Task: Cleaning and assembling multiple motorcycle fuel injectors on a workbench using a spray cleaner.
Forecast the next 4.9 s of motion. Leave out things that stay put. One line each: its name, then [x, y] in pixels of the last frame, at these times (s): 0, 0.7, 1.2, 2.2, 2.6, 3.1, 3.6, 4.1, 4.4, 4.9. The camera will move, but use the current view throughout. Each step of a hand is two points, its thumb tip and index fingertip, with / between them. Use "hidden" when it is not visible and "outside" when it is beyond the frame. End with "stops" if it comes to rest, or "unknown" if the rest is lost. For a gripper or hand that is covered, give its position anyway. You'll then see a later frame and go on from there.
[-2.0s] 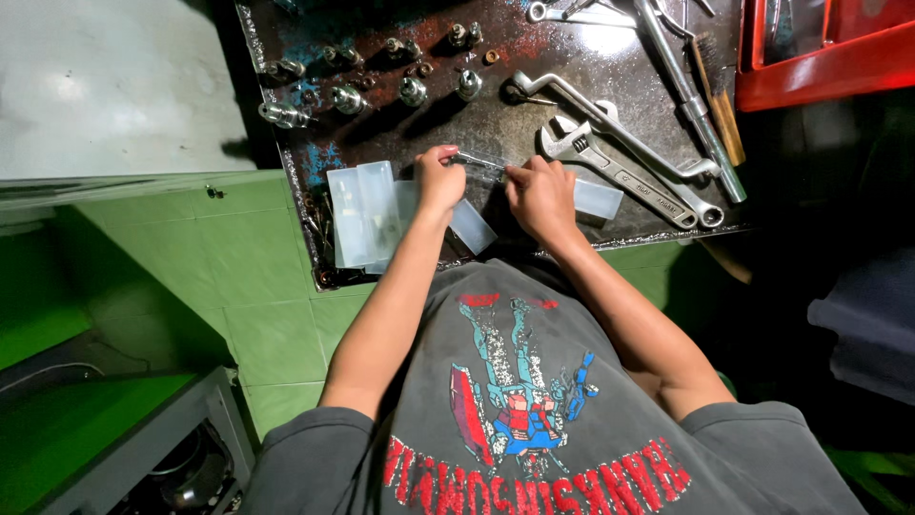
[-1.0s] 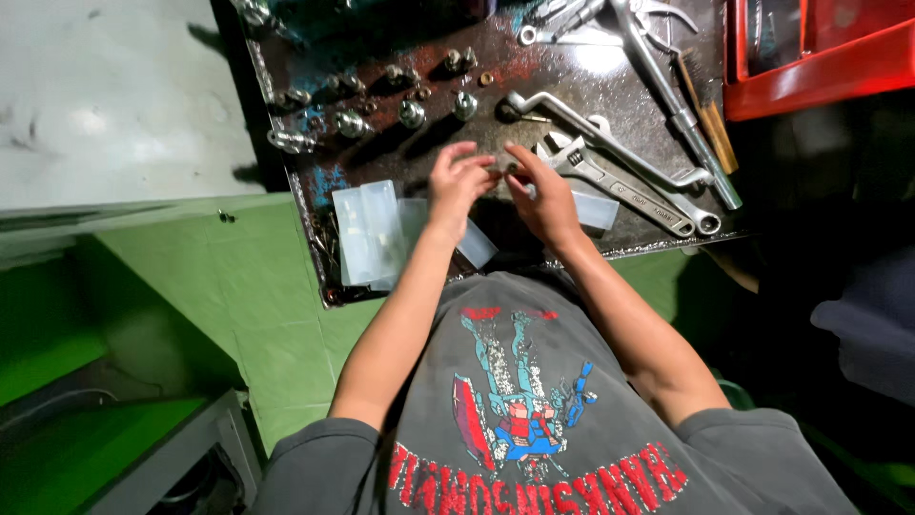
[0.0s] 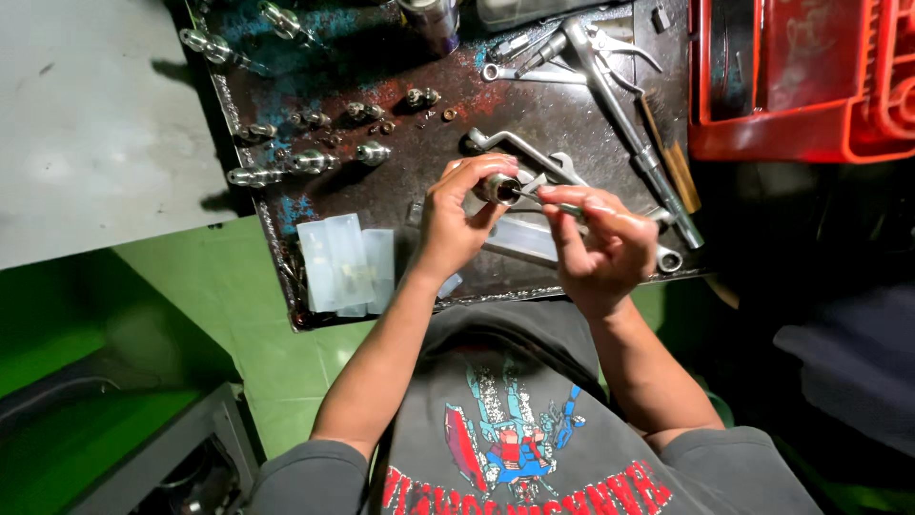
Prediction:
steel fuel injector body: [496, 187] [545, 157] [550, 139] [570, 142] [553, 178] [449, 226] [395, 275] [383, 256] [383, 247] [374, 247]
thin steel valve rod: [550, 203] [584, 156] [583, 132] hidden hidden [499, 145] [496, 69] outside outside outside
left hand: [520, 198]/[516, 174] [567, 158]/[558, 139] [570, 149]/[564, 120] [587, 159]/[587, 122] [570, 186]/[564, 161] [477, 230]/[458, 209] [429, 277]/[412, 260] [409, 258]/[399, 246] [410, 249]/[401, 234] [402, 253]/[395, 240]
right hand: [541, 210]/[584, 209] [586, 160]/[589, 158] [583, 135]/[594, 130] [594, 151]/[596, 137] [577, 183]/[583, 173] [470, 147]/[472, 139] [498, 29]/[503, 20] outside outside outside

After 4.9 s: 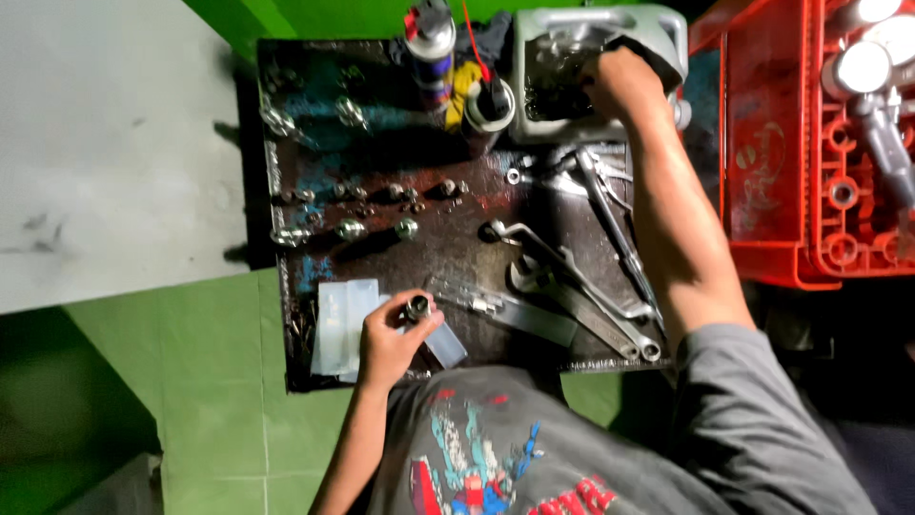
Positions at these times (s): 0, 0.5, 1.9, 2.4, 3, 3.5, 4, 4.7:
steel fuel injector body: [412, 309] [431, 303] [490, 305] [559, 320] [763, 406] outside [846, 405] [484, 290]
thin steel valve rod: [540, 121] [537, 184] [510, 289] hidden hidden hidden hidden hidden
left hand: [437, 317]/[432, 304] [452, 311]/[452, 296] [499, 317]/[500, 306] [555, 315]/[552, 305] [769, 427]/[766, 392] outside [848, 434]/[851, 390] [487, 273]/[480, 267]
right hand: [592, 87]/[580, 82] [547, 194]/[549, 169] [521, 283]/[518, 283] [594, 304]/[587, 314] [833, 421]/[808, 418] outside outside/[896, 417] [500, 252]/[495, 268]

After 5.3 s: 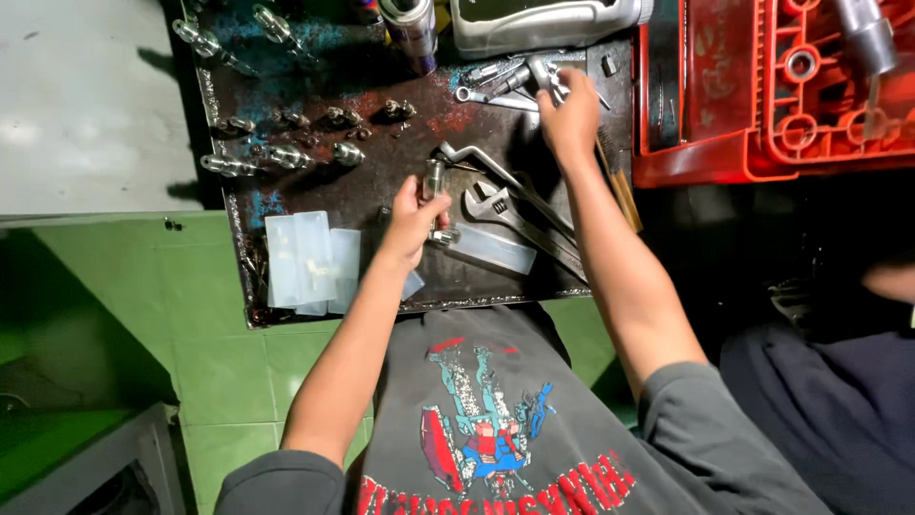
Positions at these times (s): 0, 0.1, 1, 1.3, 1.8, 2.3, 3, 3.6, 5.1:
steel fuel injector body: [433, 189] [440, 182] [474, 134] [473, 150] [490, 198] [425, 195] [249, 439] [265, 344] [260, 440]
short cylindrical steel tool: [488, 72] [488, 72] [501, 121] [508, 126] [511, 180] [454, 163] [263, 386] hidden [268, 381]
left hand: [449, 198]/[436, 193] [466, 178]/[453, 189] [495, 142]/[484, 151] [498, 165]/[489, 159] [510, 218]/[502, 215] [409, 206]/[413, 199] [258, 440]/[258, 454] [270, 357]/[273, 344] [284, 440]/[284, 452]
right hand: [543, 91]/[557, 73] [537, 89]/[547, 66] [502, 94]/[500, 114] [501, 136]/[494, 119] [511, 171]/[520, 177] [431, 157]/[448, 168] [215, 414]/[252, 384] [261, 271]/[307, 266] [228, 424]/[275, 382]

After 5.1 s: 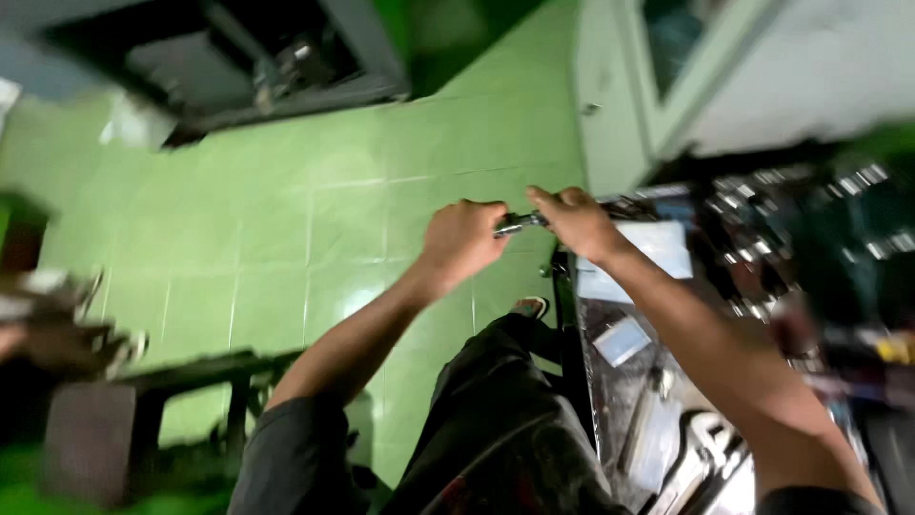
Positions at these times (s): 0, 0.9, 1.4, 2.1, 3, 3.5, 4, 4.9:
steel fuel injector body: [509, 223] [679, 319] [724, 391] [681, 328] [661, 358] [662, 338] [660, 307] [652, 297]
short cylindrical steel tool: [538, 219] [725, 345] hidden hidden [671, 380] [721, 407] [765, 430] [763, 444]
left hand: [506, 242]/[495, 243] [661, 338]/[667, 329] [698, 400]/[726, 388] [687, 331]/[710, 327] [666, 374]/[637, 356] [651, 349]/[666, 329] [652, 313]/[666, 308] [654, 300]/[652, 297]
right hand: [528, 197]/[551, 232] [738, 317]/[734, 353] [775, 426]/[727, 428] [688, 423]/[709, 422] [712, 380]/[690, 402] [709, 392]/[693, 392] [786, 415]/[788, 403] [756, 367]/[761, 374]

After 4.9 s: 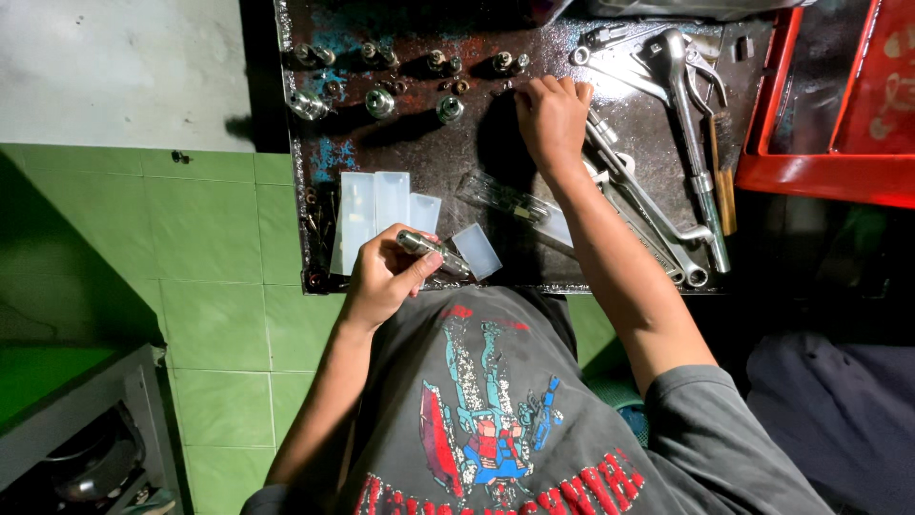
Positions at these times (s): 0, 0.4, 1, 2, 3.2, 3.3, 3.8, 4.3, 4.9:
steel fuel injector body: [433, 253] [457, 239] [495, 150] [491, 181] [485, 176] [486, 177] [457, 172] [453, 178] [483, 179]
left hand: [437, 256]/[433, 248] [468, 239]/[473, 229] [520, 158]/[510, 136] [491, 191]/[504, 168] [495, 186]/[497, 165] [497, 188]/[498, 167] [475, 181]/[470, 162] [472, 186]/[465, 167] [498, 190]/[499, 162]
right hand: [516, 97]/[524, 93] outside outside [514, 178]/[517, 167] [517, 177]/[510, 162] [517, 177]/[509, 162] [503, 97]/[503, 87] [520, 102]/[520, 96] [537, 163]/[532, 150]

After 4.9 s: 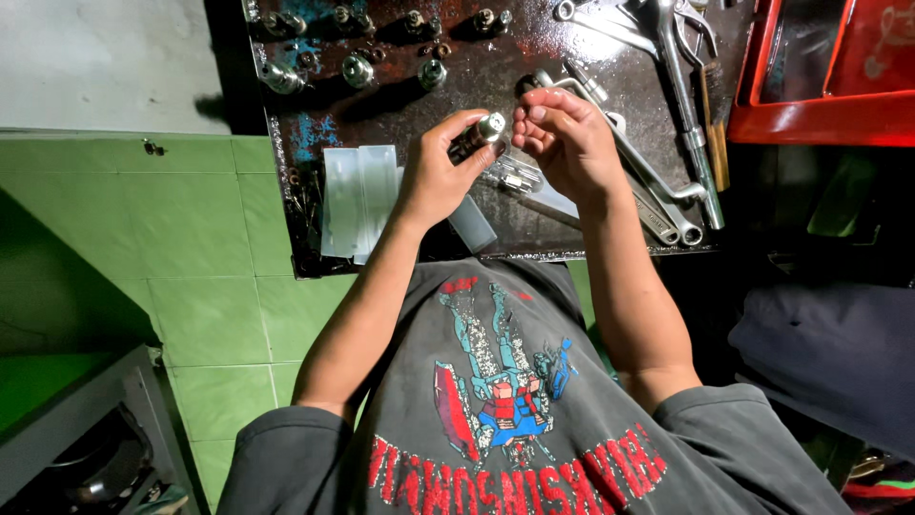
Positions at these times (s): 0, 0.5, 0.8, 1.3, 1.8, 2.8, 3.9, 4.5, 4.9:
steel fuel injector body: [478, 136] [483, 134] [464, 143] [444, 157] [459, 151] [552, 136] [569, 140] [571, 149] [452, 181]
left hand: [493, 147]/[492, 118] [496, 143]/[493, 118] [474, 157]/[477, 128] [466, 161]/[454, 142] [476, 161]/[473, 135] [576, 152]/[569, 113] [587, 153]/[586, 121] [581, 170]/[581, 127] [476, 185]/[469, 168]
right hand: [532, 115]/[526, 102] [513, 126]/[511, 118] [502, 130]/[492, 110] [499, 53]/[505, 64] [499, 110]/[503, 123] [586, 133]/[590, 133] [577, 150]/[597, 140] [577, 172]/[607, 149] [512, 65]/[513, 75]

